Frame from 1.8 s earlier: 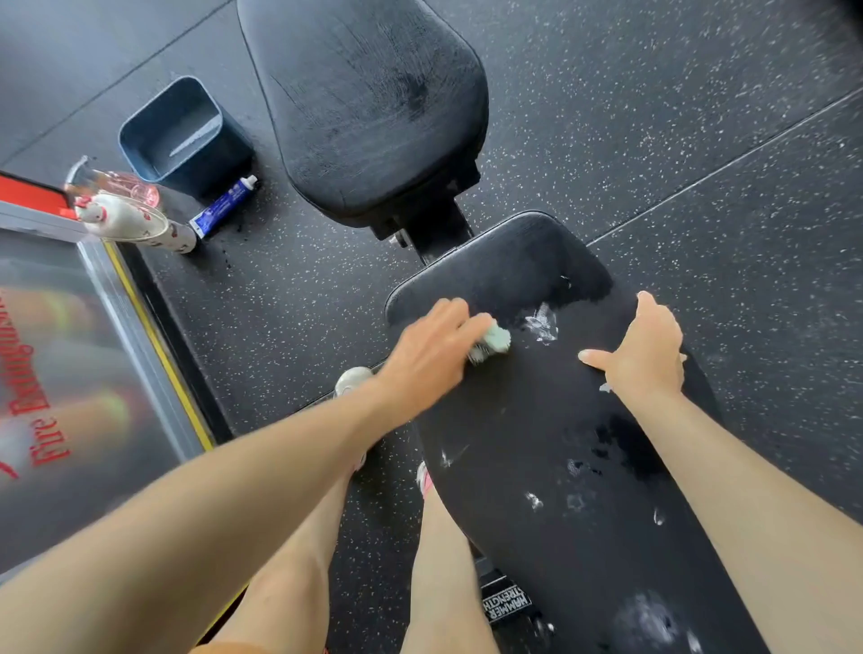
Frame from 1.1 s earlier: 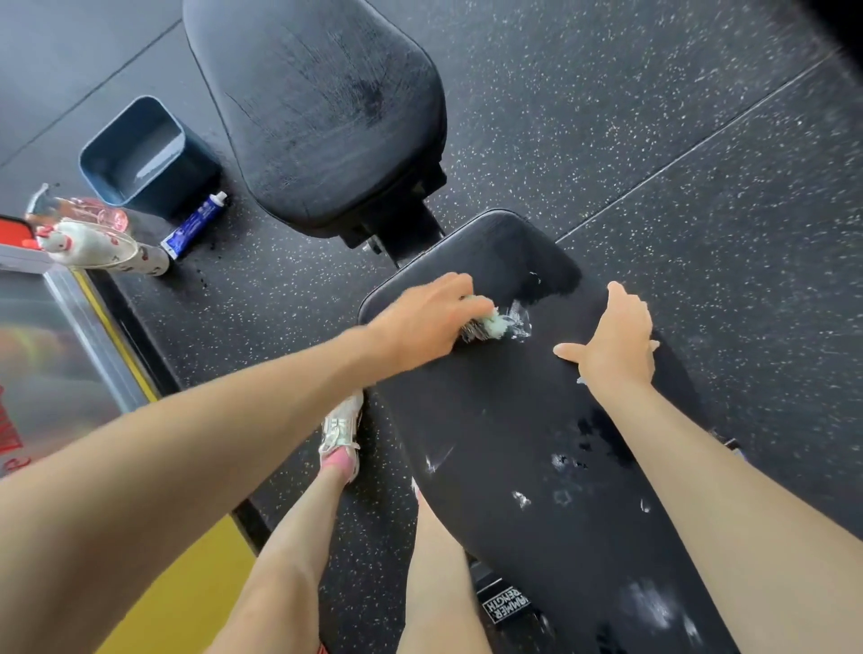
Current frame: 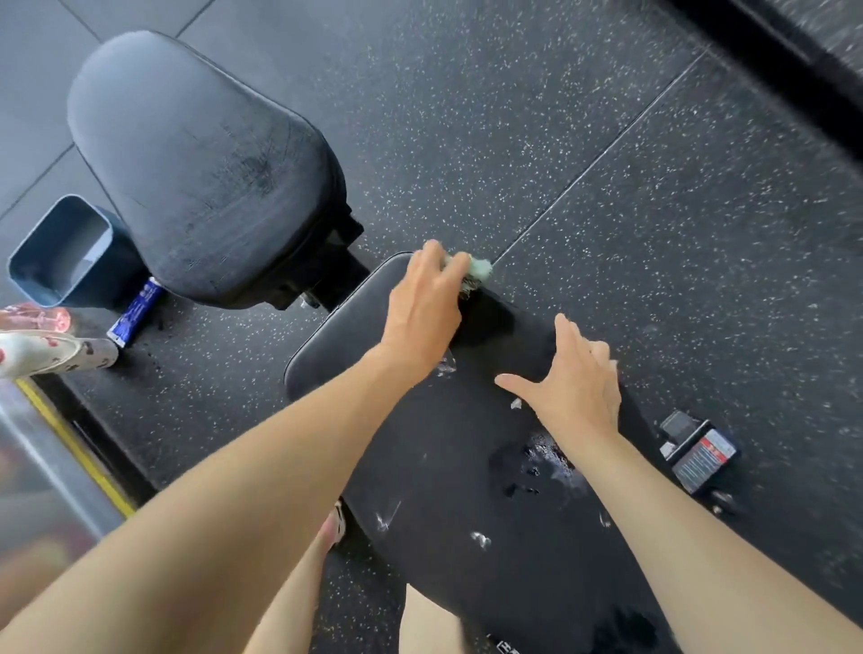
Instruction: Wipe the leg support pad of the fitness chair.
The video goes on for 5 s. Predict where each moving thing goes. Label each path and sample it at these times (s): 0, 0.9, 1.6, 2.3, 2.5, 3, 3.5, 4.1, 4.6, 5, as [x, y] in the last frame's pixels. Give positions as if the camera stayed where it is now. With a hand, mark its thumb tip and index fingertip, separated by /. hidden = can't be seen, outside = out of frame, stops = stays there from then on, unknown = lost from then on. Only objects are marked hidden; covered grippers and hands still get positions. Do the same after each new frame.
small green scrubbing sponge: [473, 274] [565, 355] [507, 354] [444, 345] [439, 362] [438, 367] [442, 410] [429, 385] [447, 473] [423, 492]
left hand: [430, 299]/[455, 277] [521, 378]/[549, 364] [472, 372]/[502, 351] [409, 368]/[441, 343] [402, 356]/[440, 337] [399, 389]/[428, 366] [389, 398]/[430, 399] [384, 410]/[414, 383] [398, 472]/[426, 464] [381, 488]/[410, 476]
right hand: [497, 371]/[562, 314] [583, 374]/[588, 331] [506, 436]/[590, 379] [478, 439]/[572, 391] [476, 438]/[569, 388] [475, 440]/[578, 384] [473, 438]/[574, 381] [472, 463]/[536, 408] [446, 482]/[505, 430] [441, 501]/[504, 433]

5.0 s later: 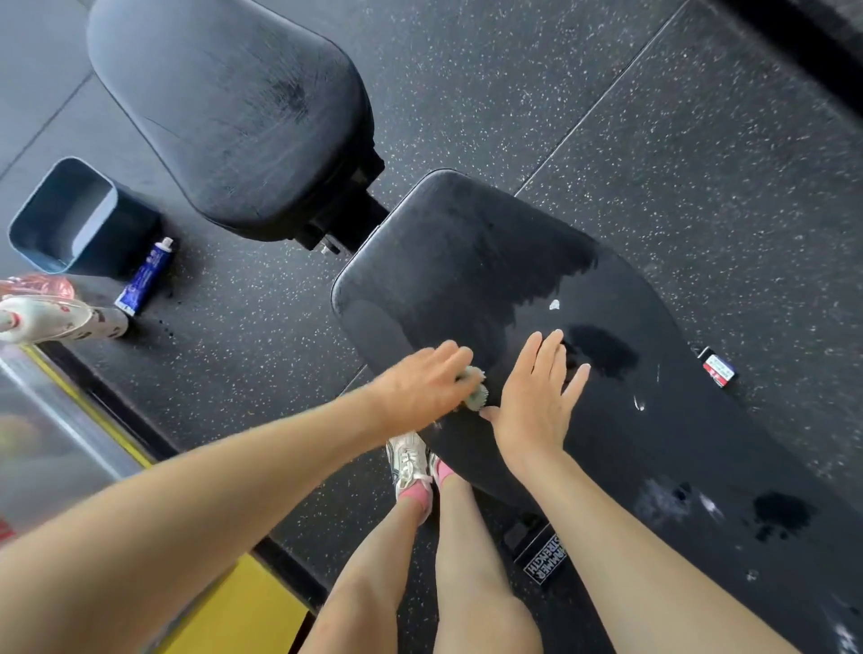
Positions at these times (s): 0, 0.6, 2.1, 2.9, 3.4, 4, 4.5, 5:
small green scrubbing sponge: [473, 390] [395, 306] [410, 365] [442, 407] [425, 363] [442, 371] [487, 444] [448, 414]
left hand: [435, 389]/[460, 378] [367, 343]/[383, 313] [373, 384]/[399, 356] [400, 427]/[427, 399] [386, 392]/[411, 363] [411, 419]/[429, 380] [438, 468]/[466, 440] [412, 452]/[430, 421]
right hand: [488, 401]/[545, 331] [490, 404]/[538, 329] [497, 407]/[509, 319] [493, 402]/[504, 314] [496, 404]/[505, 317] [491, 416]/[519, 354] [511, 456]/[574, 394] [527, 478]/[592, 415]

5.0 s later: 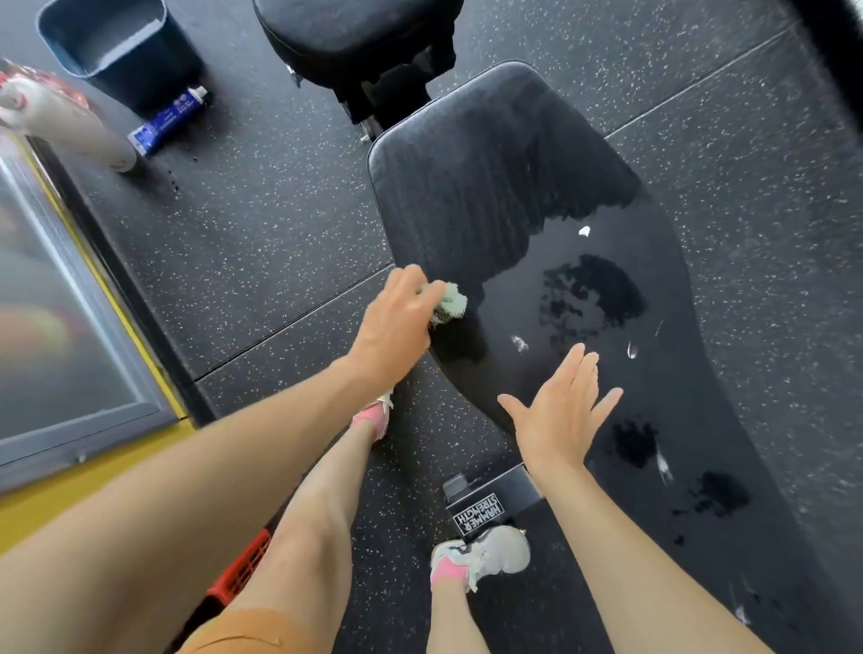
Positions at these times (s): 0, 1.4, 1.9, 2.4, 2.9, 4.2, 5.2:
small green scrubbing sponge: [449, 303] [501, 353] [513, 288] [546, 331] [538, 375] [559, 243] [531, 319]
left hand: [403, 329]/[430, 304] [459, 340]/[478, 339] [467, 292]/[487, 282] [504, 337]/[527, 328] [504, 354]/[516, 359] [517, 249]/[537, 235] [493, 302]/[534, 309]
right hand: [504, 390]/[587, 344] [514, 387]/[599, 337] [517, 387]/[597, 343] [519, 385]/[604, 338] [518, 388]/[604, 339] [587, 340]/[690, 289] [586, 338]/[688, 288]

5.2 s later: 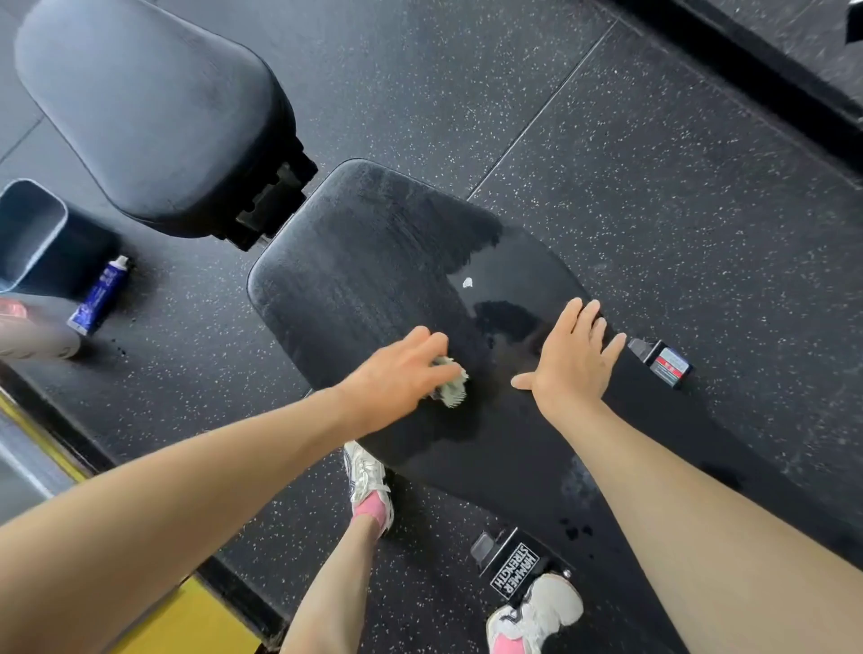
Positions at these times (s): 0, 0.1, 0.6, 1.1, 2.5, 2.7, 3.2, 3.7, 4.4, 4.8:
small green scrubbing sponge: [449, 383] [417, 329] [484, 326] [488, 339] [502, 354] [482, 256] [508, 268] [536, 300] [563, 277] [558, 280]
left hand: [408, 379]/[448, 372] [375, 340]/[411, 319] [449, 334]/[481, 309] [448, 330]/[491, 325] [460, 343]/[494, 341] [441, 272]/[465, 251] [467, 294]/[494, 265] [493, 294]/[530, 282] [529, 275]/[554, 259] [523, 279]/[551, 260]

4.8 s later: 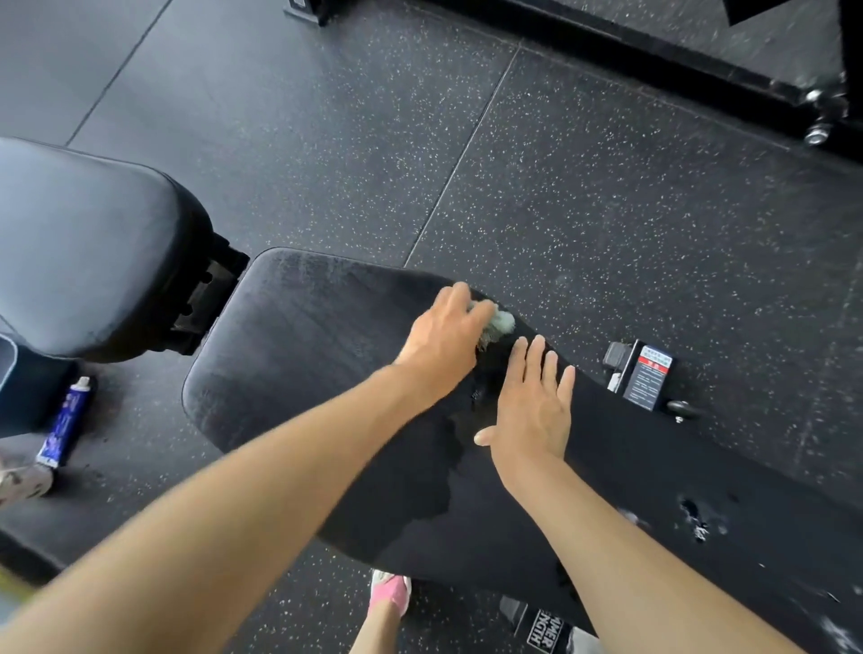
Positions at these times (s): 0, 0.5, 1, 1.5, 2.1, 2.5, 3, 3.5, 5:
small green scrubbing sponge: [496, 325] [510, 343] [499, 306] [556, 347] [492, 350] [503, 385] [436, 370] [469, 397] [566, 396]
left hand: [461, 332]/[484, 306] [475, 336]/[503, 317] [466, 328]/[483, 297] [519, 363]/[535, 334] [453, 364]/[474, 334] [460, 400]/[490, 369] [410, 405]/[416, 368] [444, 434]/[448, 401] [537, 387]/[571, 377]
right hand: [476, 427]/[528, 333] [510, 425]/[591, 365] [548, 476]/[626, 386] [541, 472]/[627, 388] [542, 473]/[626, 389] [543, 474]/[626, 390] [543, 475]/[625, 390] [545, 475]/[623, 391] [546, 504]/[613, 430]

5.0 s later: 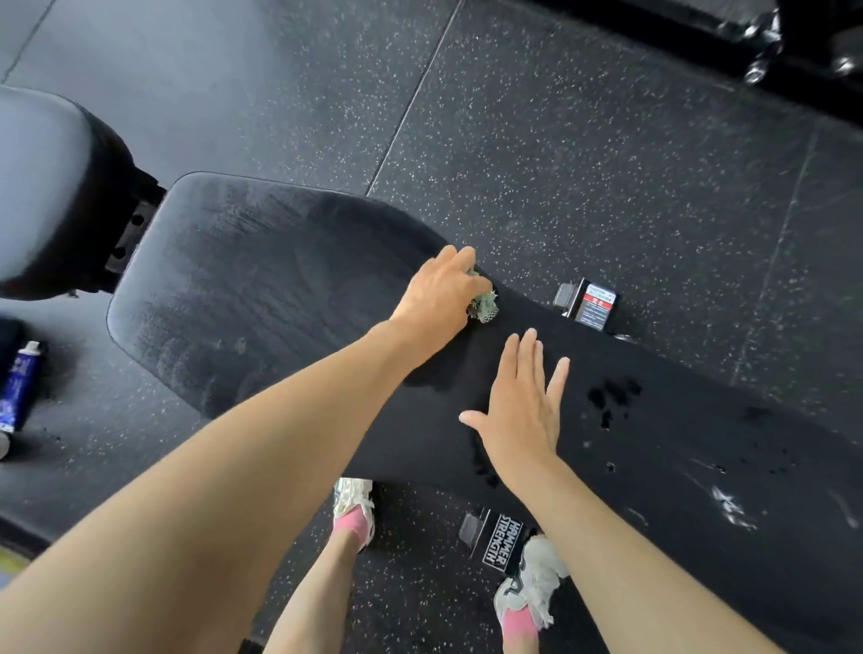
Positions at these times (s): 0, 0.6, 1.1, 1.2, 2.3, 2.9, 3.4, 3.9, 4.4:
small green scrubbing sponge: [481, 302] [481, 331] [477, 368] [462, 387] [369, 344] [458, 443] [406, 436] [366, 452] [440, 460]
left hand: [453, 294]/[487, 285] [444, 336]/[483, 321] [434, 372]/[476, 369] [415, 385]/[462, 385] [339, 384]/[360, 346] [408, 468]/[433, 440] [366, 481]/[380, 448] [365, 501]/[354, 459] [419, 504]/[431, 459]
right hand: [464, 402]/[523, 328] [464, 400]/[524, 327] [465, 401]/[534, 333] [460, 403]/[532, 340] [438, 470]/[498, 382] [471, 482]/[496, 382] stops

